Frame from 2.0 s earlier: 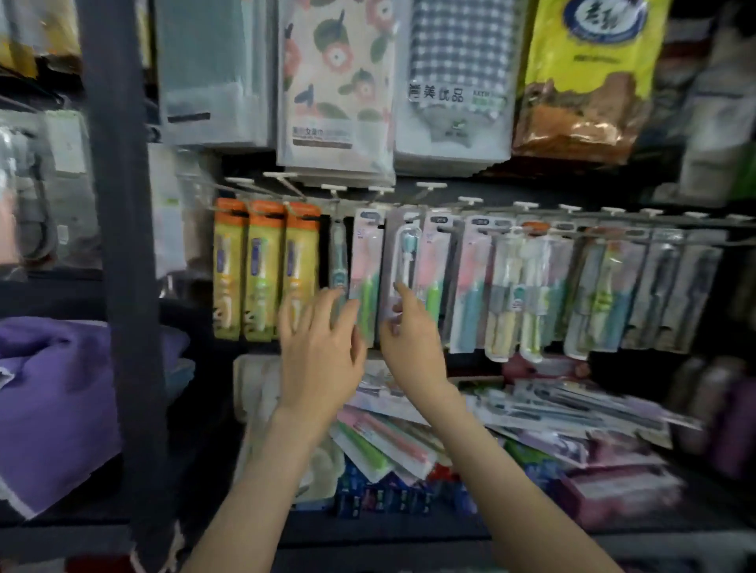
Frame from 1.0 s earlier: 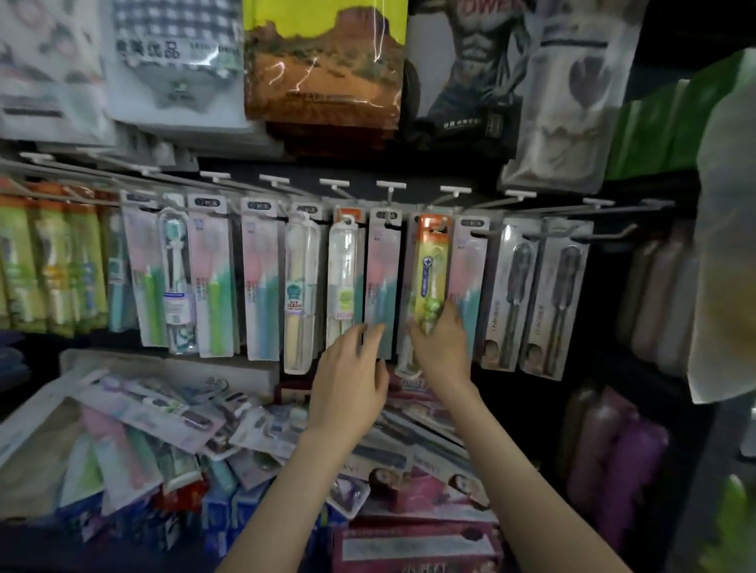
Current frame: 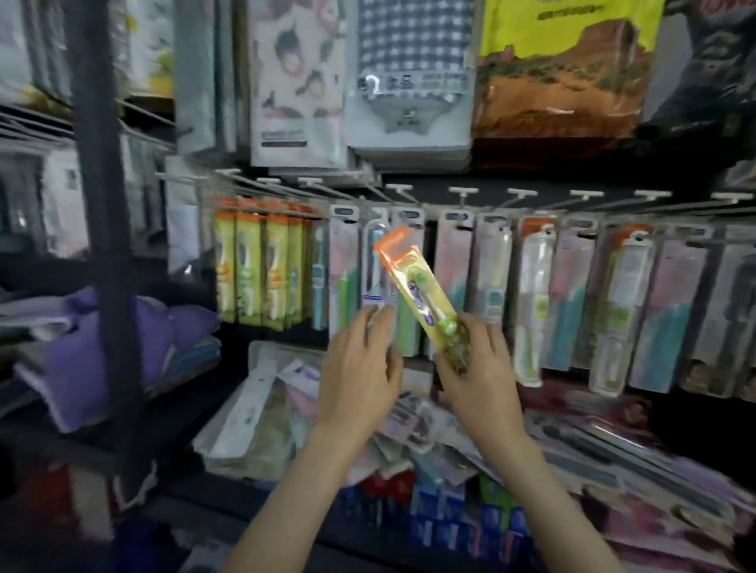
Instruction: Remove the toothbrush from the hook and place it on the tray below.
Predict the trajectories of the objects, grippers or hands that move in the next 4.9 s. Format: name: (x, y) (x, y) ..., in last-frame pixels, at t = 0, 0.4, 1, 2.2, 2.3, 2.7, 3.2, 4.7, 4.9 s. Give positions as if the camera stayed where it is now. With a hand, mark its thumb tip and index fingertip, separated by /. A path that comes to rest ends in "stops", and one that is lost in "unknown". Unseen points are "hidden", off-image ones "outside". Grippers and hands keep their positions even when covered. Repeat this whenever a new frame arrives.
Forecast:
yellow pack with green child's toothbrush: (423, 298) (235, 269) (268, 258) hidden hidden hidden hidden hidden hidden
white toothbrush case with green label: (622, 313) hidden hidden (624, 303) (623, 302) (632, 307) (693, 332) (597, 439) (591, 438)
left hand: (391, 344)/(389, 309) (173, 316)/(165, 267) (185, 314)/(186, 281) (626, 358)/(593, 309) (624, 356)/(593, 311) (618, 366)/(600, 311) (595, 361)/(598, 333) (587, 446)/(562, 417) (589, 450)/(559, 418)
right hand: (439, 352)/(451, 316) (253, 315)/(269, 270) (258, 288)/(289, 267) (657, 348)/(663, 324) (655, 342)/(659, 319) (624, 320)/(627, 301) (685, 332)/(649, 309) (581, 436)/(564, 409) (581, 437)/(568, 408)

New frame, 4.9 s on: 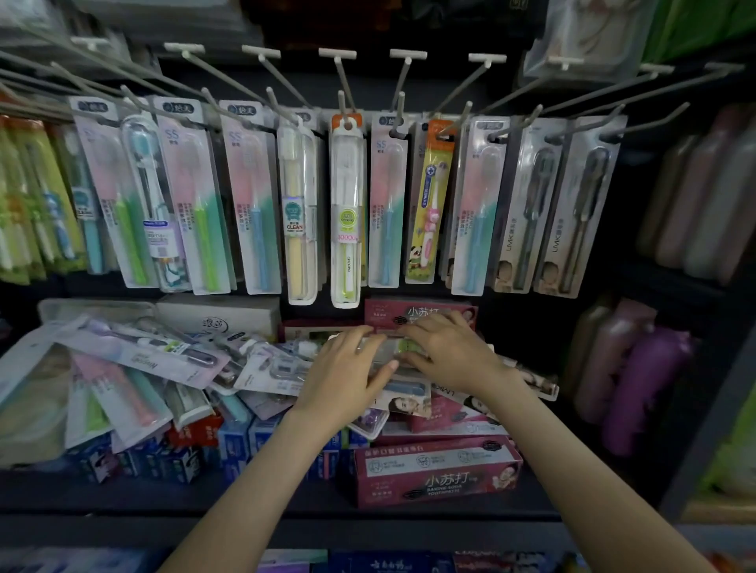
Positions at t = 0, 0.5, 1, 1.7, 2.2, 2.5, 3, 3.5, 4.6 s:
yellow pack with pink child's toothbrush: (431, 202) (433, 193) (418, 184) (153, 174) outside outside outside outside outside
left hand: (394, 359)/(383, 334) (373, 282)/(384, 236) (361, 275)/(369, 217) (146, 247)/(132, 193) outside outside outside outside (239, 271)/(230, 223)
right hand: (400, 348)/(394, 322) (421, 235)/(442, 204) (414, 223)/(433, 200) (195, 244)/(228, 190) outside outside outside outside (331, 237)/(362, 209)

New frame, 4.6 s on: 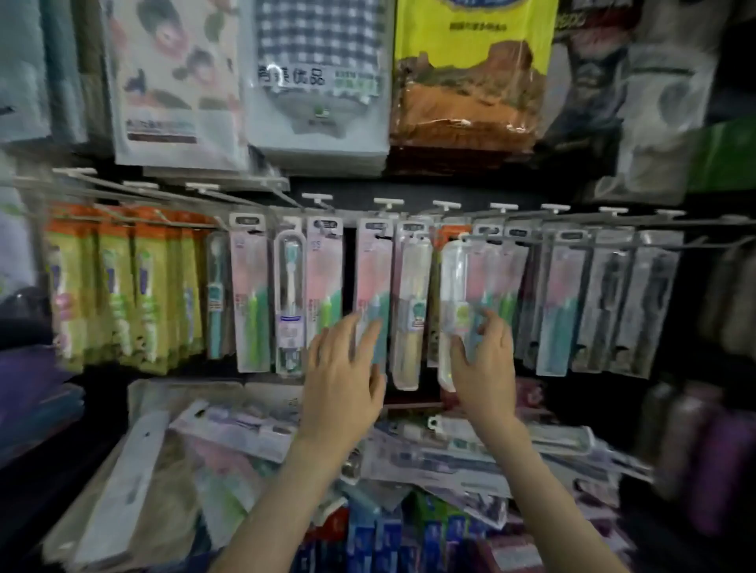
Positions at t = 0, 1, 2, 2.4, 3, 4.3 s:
white case with green toothbrush: (455, 310) (492, 309) (451, 426) (454, 430) (461, 431) (461, 431)
beige toothbrush in clear case with teal label: (411, 312) (422, 309) (401, 306) (410, 311) (416, 309) (332, 336)
left hand: (377, 365)/(373, 323) (422, 351)/(398, 297) (394, 349)/(385, 328) (408, 354)/(394, 331) (419, 359)/(404, 326) (226, 341)/(222, 306)
right hand: (454, 333)/(478, 308) (485, 332)/(504, 303) (471, 435)/(455, 401) (468, 443)/(456, 401) (430, 342)/(437, 304) (301, 306)/(318, 284)

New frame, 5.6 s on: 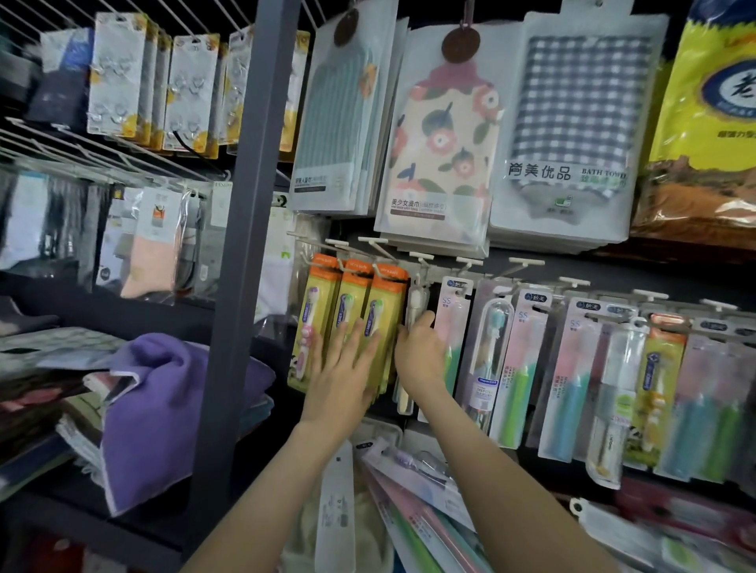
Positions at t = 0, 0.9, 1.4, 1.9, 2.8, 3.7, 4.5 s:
pink card pack with green toothbrush: (451, 331) (446, 339) (443, 354) (458, 399) outside outside hidden
left hand: (361, 414)/(369, 342) (382, 411)/(390, 344) (382, 419)/(395, 348) (431, 412)/(424, 347) outside/(745, 529) outside/(691, 530) (613, 433)/(624, 368)
right hand: (410, 328)/(416, 325) (435, 366)/(459, 327) (448, 366)/(467, 333) (461, 403)/(466, 367) outside outside/(733, 539) (628, 384)/(679, 355)

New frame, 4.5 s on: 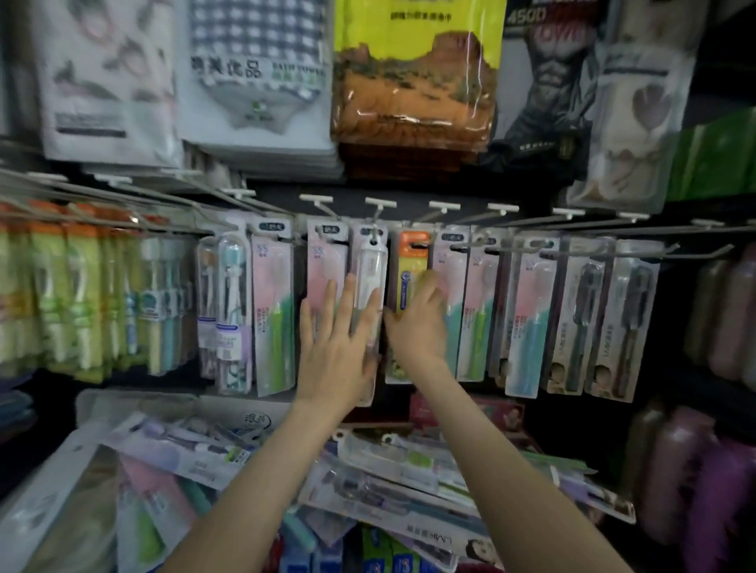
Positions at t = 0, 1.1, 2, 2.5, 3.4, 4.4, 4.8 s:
yellow pack with orange child's toothbrush: (409, 295) (276, 334) (79, 268) (71, 296) stops
white case with gold toothbrush: (369, 295) (369, 295) (369, 295) (369, 295) (366, 314) (349, 314) (327, 364)
left hand: (368, 356)/(367, 290) (270, 344)/(267, 338) outside (1, 401)/(5, 322) (386, 350)/(344, 324) (357, 364)/(327, 356) (257, 347)/(251, 342)
right hand: (387, 306)/(429, 271) (276, 386)/(296, 313) (61, 307)/(109, 251) (112, 332)/(145, 280) (500, 381)/(506, 358) (332, 319)/(338, 298) (313, 350)/(328, 301)

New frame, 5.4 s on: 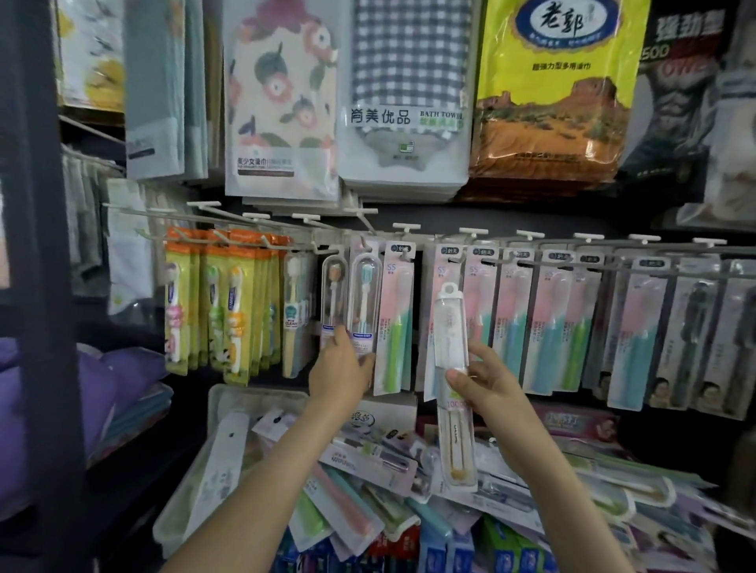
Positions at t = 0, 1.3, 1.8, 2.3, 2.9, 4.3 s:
white case with gold toothbrush: (454, 385) (397, 382) (384, 379) (401, 379) (438, 391) (553, 443)
blue-white toothbrush in rounded clear case: (363, 312) (301, 350) (313, 325) (320, 315) (329, 317) (329, 317)
left hand: (372, 349)/(344, 328) (317, 375)/(311, 368) (311, 366)/(298, 339) (322, 350)/(312, 355) (396, 350)/(384, 321) (564, 474)/(528, 390)
right hand: (444, 365)/(454, 336) (382, 358)/(393, 328) (369, 355)/(383, 323) (389, 350)/(405, 322) (428, 354)/(445, 333) (560, 447)/(537, 410)

